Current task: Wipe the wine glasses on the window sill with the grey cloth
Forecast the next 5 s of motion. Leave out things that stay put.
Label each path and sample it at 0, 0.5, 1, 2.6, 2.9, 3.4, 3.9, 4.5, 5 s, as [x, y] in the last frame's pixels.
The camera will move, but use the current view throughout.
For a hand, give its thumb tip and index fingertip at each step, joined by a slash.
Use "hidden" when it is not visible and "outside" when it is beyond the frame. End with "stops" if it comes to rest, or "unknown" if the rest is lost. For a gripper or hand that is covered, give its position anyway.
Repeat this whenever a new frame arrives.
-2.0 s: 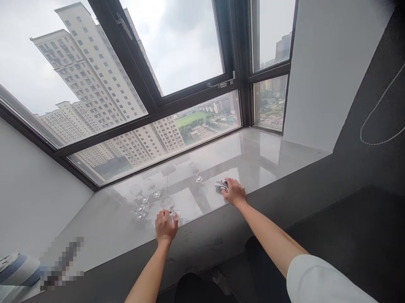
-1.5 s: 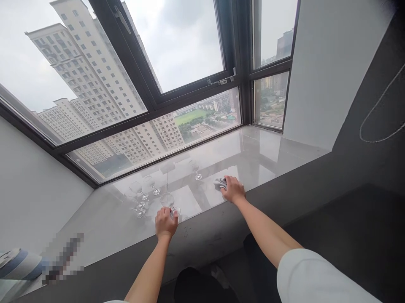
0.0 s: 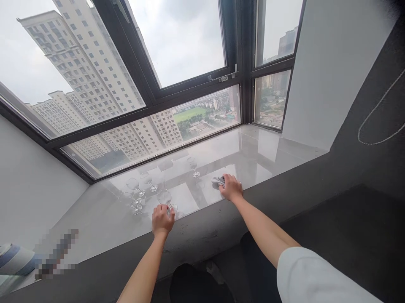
clear wine glass: [166, 201] [165, 200] [168, 200] [165, 199] [165, 199] [166, 197] [166, 199] [174, 188] [175, 188]
left hand: [171, 208]/[170, 209] [171, 209]/[170, 210] [172, 209]/[170, 211] [170, 208]/[170, 211] [170, 208]/[169, 212] [171, 202]/[169, 200] [172, 203]/[169, 199] [178, 192]/[178, 190] [180, 193]/[179, 191]

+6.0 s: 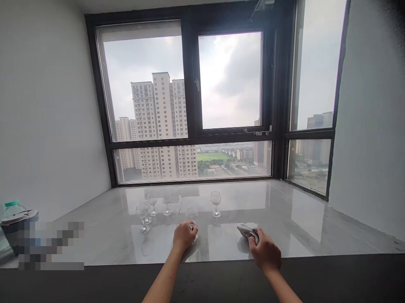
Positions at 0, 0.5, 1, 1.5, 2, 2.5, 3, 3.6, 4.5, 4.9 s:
grey cloth: [247, 231] [247, 231] [246, 231] [246, 231] [246, 232] [246, 231] [246, 231] [247, 231] [235, 214] [196, 213]
right hand: [254, 235]/[253, 231] [254, 235]/[253, 231] [254, 235]/[253, 229] [254, 234]/[253, 229] [254, 235]/[253, 230] [254, 235]/[253, 230] [254, 235]/[253, 230] [254, 235]/[253, 230] [237, 217]/[237, 213] [201, 213]/[200, 213]

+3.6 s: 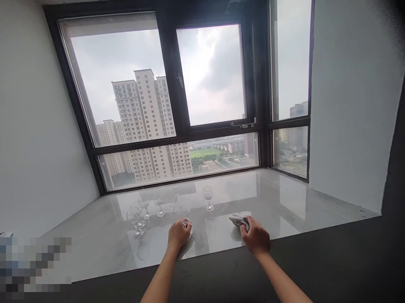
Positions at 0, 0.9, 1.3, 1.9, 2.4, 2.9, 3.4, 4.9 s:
grey cloth: [239, 221] [227, 207] [189, 211] [237, 202] [238, 205] stops
clear wine glass: [185, 216] [190, 217] [190, 220] [188, 217] [189, 220] [210, 204] [210, 212] [210, 212]
clear wine glass: [135, 222] [135, 222] [135, 222] [135, 222] [135, 222] [135, 222] [135, 222] [184, 222]
left hand: [189, 222]/[188, 223] [191, 225]/[192, 226] [190, 228]/[190, 228] [190, 224]/[190, 227] [198, 228]/[195, 232] [217, 217]/[213, 218] [197, 223]/[192, 218] [190, 220]/[187, 219]
right hand: [245, 224]/[244, 219] [228, 209]/[229, 205] [193, 210]/[193, 210] [240, 205]/[241, 198] [244, 209]/[244, 203] stops

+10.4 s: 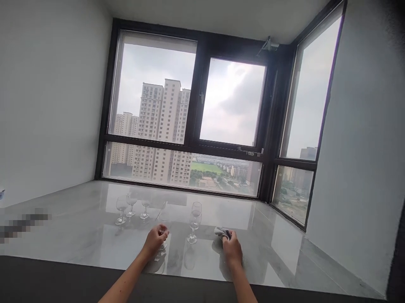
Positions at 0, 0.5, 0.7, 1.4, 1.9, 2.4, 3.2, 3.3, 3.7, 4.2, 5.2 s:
grey cloth: [222, 233] [223, 231] [223, 232] [224, 232] [218, 235] [188, 231] [190, 231] [200, 232] [225, 237] stops
clear wine glass: [163, 229] [163, 228] [164, 227] [164, 226] [166, 225] [171, 232] [180, 232] [177, 230] [171, 227] [188, 231] [193, 238]
left hand: [171, 231]/[168, 233] [172, 230]/[168, 232] [171, 230]/[167, 232] [171, 230]/[168, 232] [167, 234]/[169, 231] [168, 232]/[170, 230] [171, 235]/[173, 236] [170, 234]/[172, 234] [169, 234]/[170, 232] [194, 237]/[191, 237] [197, 248]/[200, 234]
right hand: [228, 237]/[227, 232] [227, 236]/[227, 232] [227, 236]/[227, 232] [228, 236]/[228, 232] [219, 238]/[223, 231] [191, 225]/[193, 219] [196, 235]/[198, 224] [207, 236]/[210, 225] [233, 241]/[237, 232] stops

